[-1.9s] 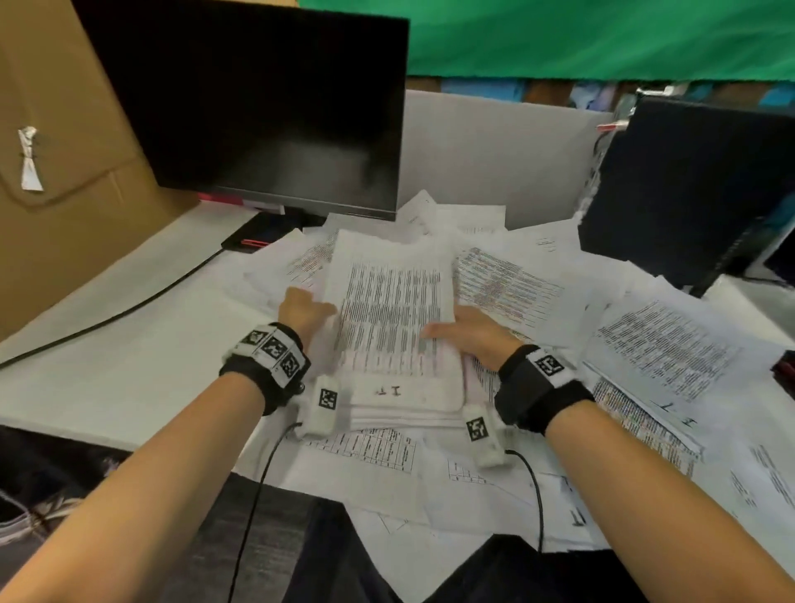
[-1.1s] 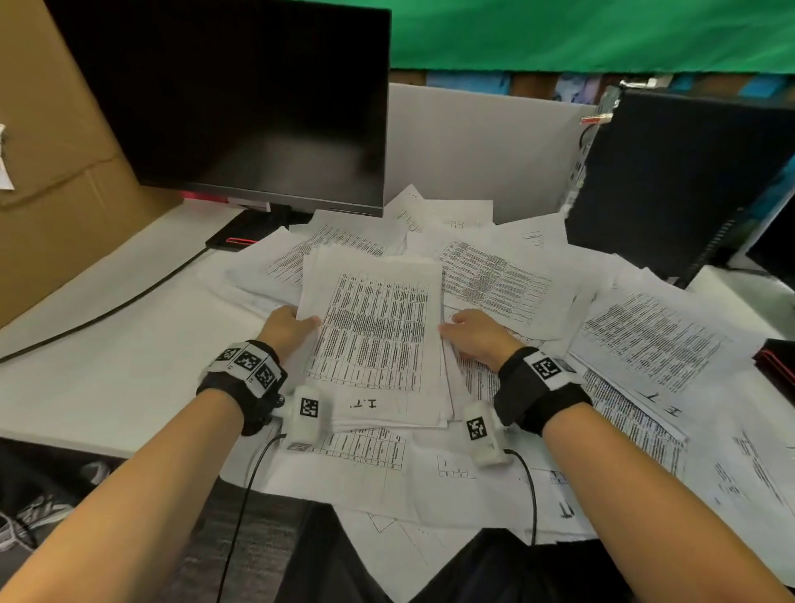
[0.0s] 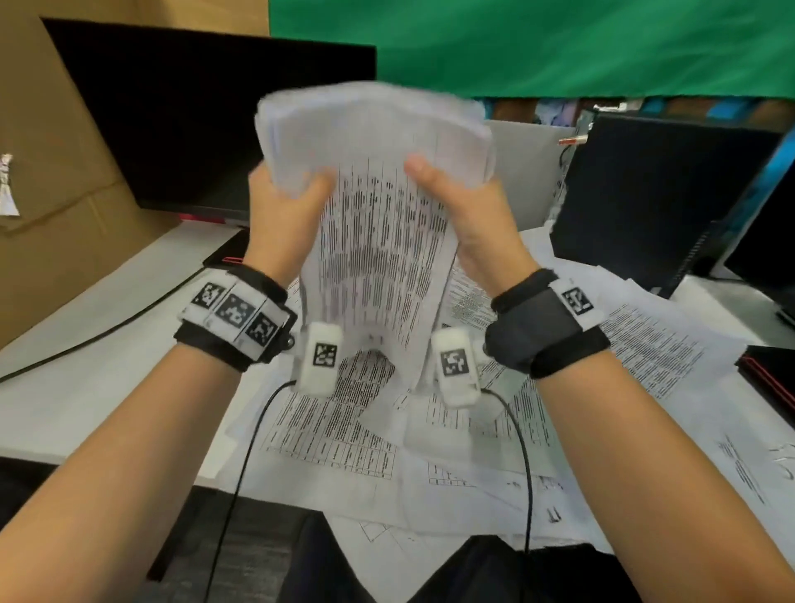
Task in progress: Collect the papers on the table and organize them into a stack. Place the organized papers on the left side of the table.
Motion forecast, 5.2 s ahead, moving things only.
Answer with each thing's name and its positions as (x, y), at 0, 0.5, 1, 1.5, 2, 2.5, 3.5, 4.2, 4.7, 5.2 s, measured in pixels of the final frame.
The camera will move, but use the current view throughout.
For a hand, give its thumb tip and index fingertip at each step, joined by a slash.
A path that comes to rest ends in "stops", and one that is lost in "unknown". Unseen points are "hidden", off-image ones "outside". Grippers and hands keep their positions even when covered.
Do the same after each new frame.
thick stack of printed papers: (375, 236) (383, 230) (370, 304) (366, 338) (370, 338) (369, 330) (372, 343) (390, 254) (399, 240) (396, 243)
left hand: (335, 167)/(330, 149) (345, 234)/(344, 212) (327, 325)/(330, 318) (309, 349)/(318, 369) (298, 353)/(301, 369) (310, 346)/(299, 358) (301, 344)/(314, 363) (327, 279)/(334, 275) (351, 161)/(341, 136) (346, 257)/(364, 227)
right hand: (407, 168)/(419, 147) (408, 210)/(432, 200) (431, 301)/(435, 310) (435, 316)/(433, 317) (447, 353)/(450, 353) (435, 338)/(430, 336) (428, 357)/(424, 355) (430, 282)/(429, 277) (425, 181)/(443, 173) (424, 235)/(432, 217)

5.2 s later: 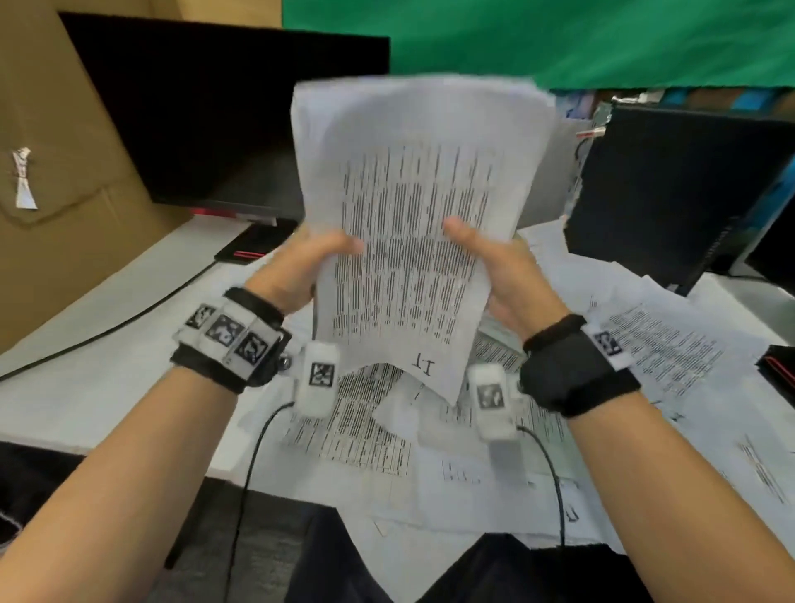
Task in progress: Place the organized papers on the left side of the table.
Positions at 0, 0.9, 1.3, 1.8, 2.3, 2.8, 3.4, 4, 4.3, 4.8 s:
thick stack of printed papers: (410, 236) (385, 256) (381, 261) (383, 262) (385, 265) (391, 263) (397, 266) (396, 259) (405, 248) (373, 360)
left hand: (360, 250)/(378, 220) (305, 163)/(308, 157) (322, 165)/(307, 132) (320, 156)/(309, 129) (324, 167)/(316, 144) (333, 165)/(328, 142) (350, 170)/(348, 145) (352, 154)/(354, 132) (328, 111)/(326, 79) (298, 274)/(295, 262)
right hand: (439, 228)/(447, 210) (454, 174)/(463, 166) (474, 162)/(476, 116) (483, 141)/(477, 145) (472, 157)/(480, 163) (486, 171)/(485, 173) (492, 177)/(488, 185) (483, 198)/(481, 196) (504, 203)/(492, 194) (426, 343)/(430, 357)

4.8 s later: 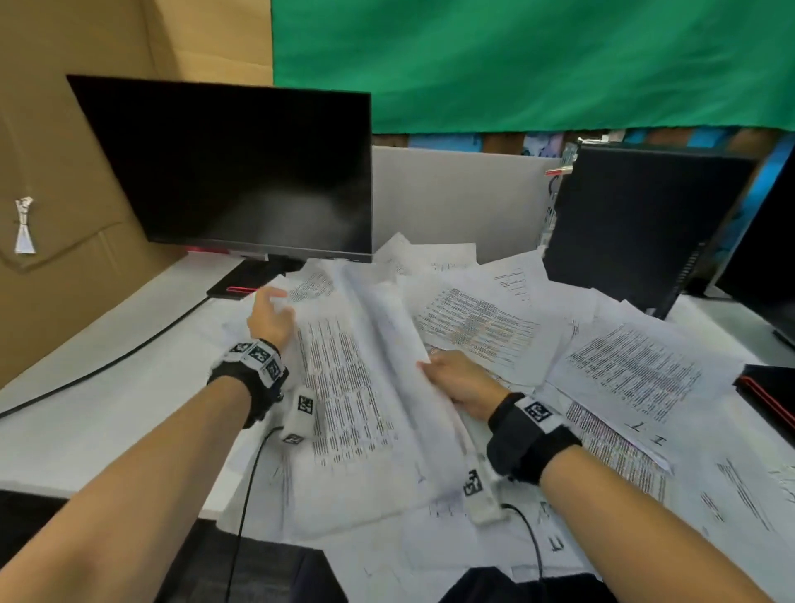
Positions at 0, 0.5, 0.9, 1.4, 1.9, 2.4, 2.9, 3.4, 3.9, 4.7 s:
thick stack of printed papers: (360, 392) (357, 392) (364, 408) (361, 477) (366, 400) (361, 263) (346, 294) (343, 286) (317, 295) (182, 398)
printed sheet marked H.R: hidden hidden (415, 286) (370, 371) (367, 394) (365, 261) (351, 293) (348, 284) (323, 294) (205, 376)
left hand: (287, 310)/(284, 297) (297, 355)/(302, 358) (297, 353)/(304, 358) (268, 339)/(303, 357) (308, 361)/(306, 337) (272, 209)/(261, 195) (296, 247)/(299, 235) (269, 224)/(271, 231) (279, 300)/(280, 281) (234, 255)/(245, 254)
right hand: (411, 373)/(415, 388) (403, 334)/(409, 357) (473, 265)/(467, 276) (425, 349)/(419, 359) (407, 393)/(406, 384) (400, 268)/(415, 251) (413, 262)/(420, 251) (394, 270)/(401, 253) (343, 332)/(371, 312) (284, 339)/(288, 341)

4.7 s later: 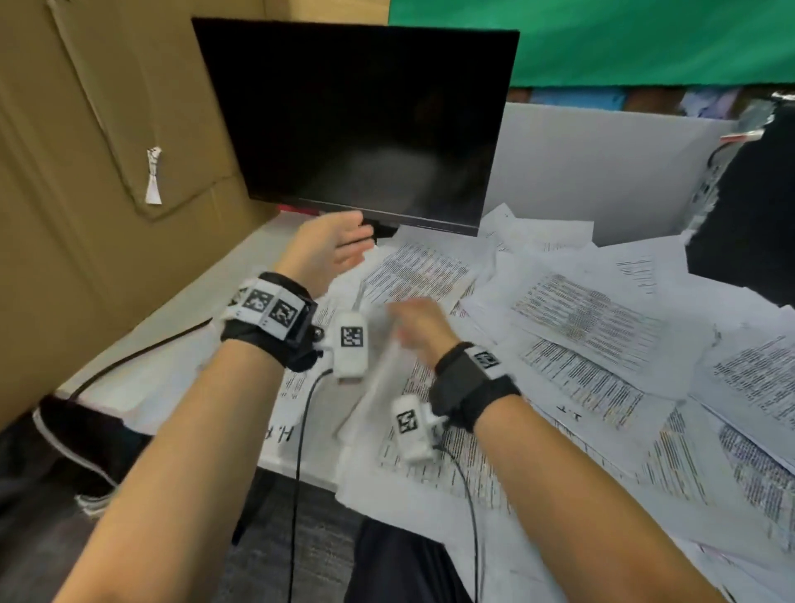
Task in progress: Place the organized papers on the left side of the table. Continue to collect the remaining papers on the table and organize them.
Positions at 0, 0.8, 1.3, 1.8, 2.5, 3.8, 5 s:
gathered bunch of printed sheets: (586, 318) (499, 293) (505, 320) (500, 318) (509, 313) (535, 341) (540, 348)
printed sheet with small I.T mark: (584, 388) (584, 388) (584, 388) (584, 388) (603, 393) (561, 343) (566, 347)
left hand: (358, 219)/(365, 218) (471, 273)/(483, 283) (487, 333)/(491, 322) (479, 336)/(477, 319) (496, 328)/(496, 321) (514, 312)/(504, 314) (497, 346)/(507, 336)
right hand: (389, 312)/(392, 314) (573, 296)/(556, 301) (653, 339)/(658, 331) (693, 321)/(693, 314) (575, 337)/(566, 345) (596, 341)/(587, 331) (640, 384)/(649, 396)

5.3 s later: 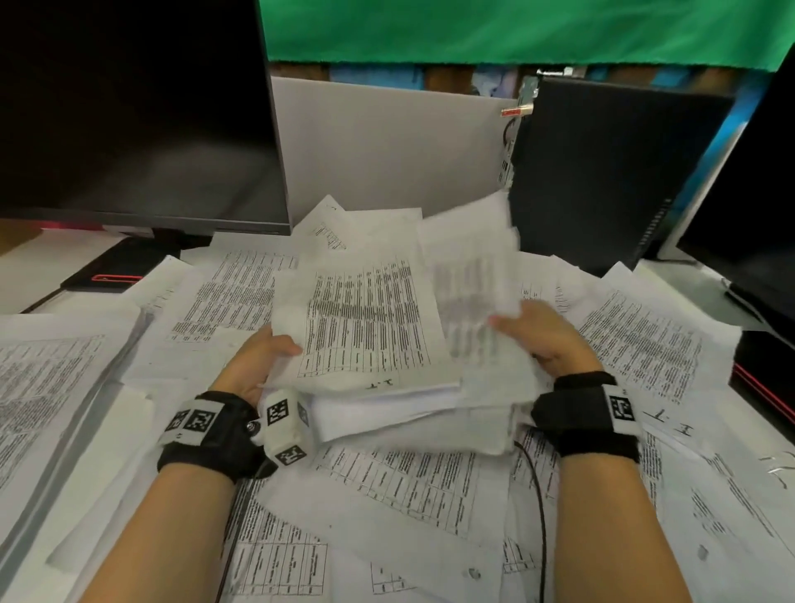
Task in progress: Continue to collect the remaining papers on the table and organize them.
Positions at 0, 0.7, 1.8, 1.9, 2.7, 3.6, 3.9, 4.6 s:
gathered bunch of printed sheets: (370, 323) (373, 346) (365, 328) (367, 328) (367, 334) (412, 361) (425, 410) (391, 360)
printed sheet with large I.T mark: (646, 348) (646, 348) (645, 343) (644, 346) (365, 334) (418, 369) (435, 421) hidden
printed sheet with small I.T mark: (370, 323) (366, 348) hidden hidden hidden hidden hidden hidden
left hand: (297, 352)/(310, 328) (292, 358)/(313, 335) (312, 348)/(318, 344) (312, 350)/(322, 345) (314, 354)/(321, 342) (361, 347)/(358, 359) (366, 399)/(356, 399) (327, 309)/(338, 327)
right hand: (486, 317)/(482, 315) (500, 292)/(496, 287) (546, 385)/(566, 336) (553, 386)/(564, 347) (482, 250)/(451, 281) (607, 318)/(606, 317) (564, 354)/(563, 357) (462, 385)/(445, 353)

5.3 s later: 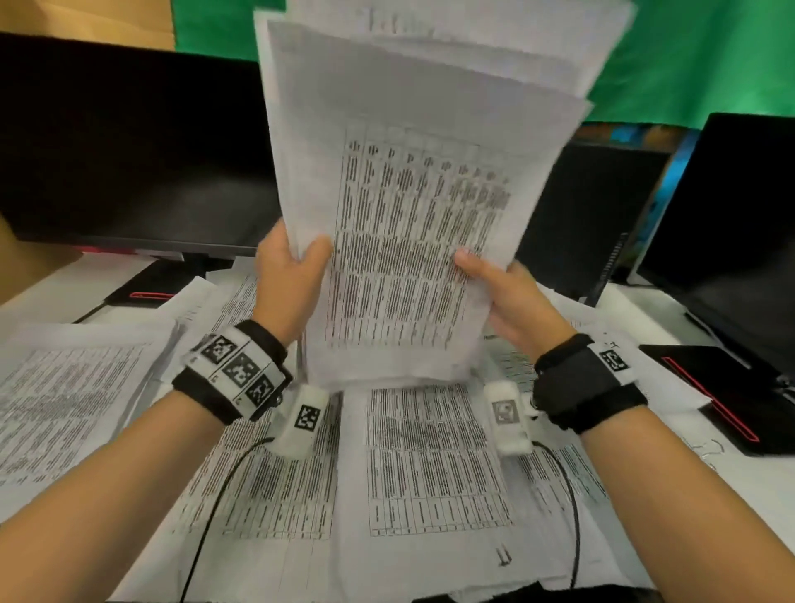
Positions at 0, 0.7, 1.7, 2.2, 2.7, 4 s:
gathered bunch of printed sheets: (416, 218) (399, 228) (378, 268) (295, 297) (50, 404) (21, 417)
sheet with printed table: (267, 485) (267, 485) (267, 485) (267, 485) (213, 475) (277, 459)
left hand: (323, 234)/(332, 216) (307, 161)/(316, 118) (304, 307)/(316, 295) (213, 318)/(223, 311) outside (277, 324)/(275, 352)
right hand: (456, 260)/(450, 241) (458, 183)/(461, 161) (392, 322)/(402, 309) (343, 319)/(336, 315) (317, 434)/(347, 362) (282, 339)/(295, 334)

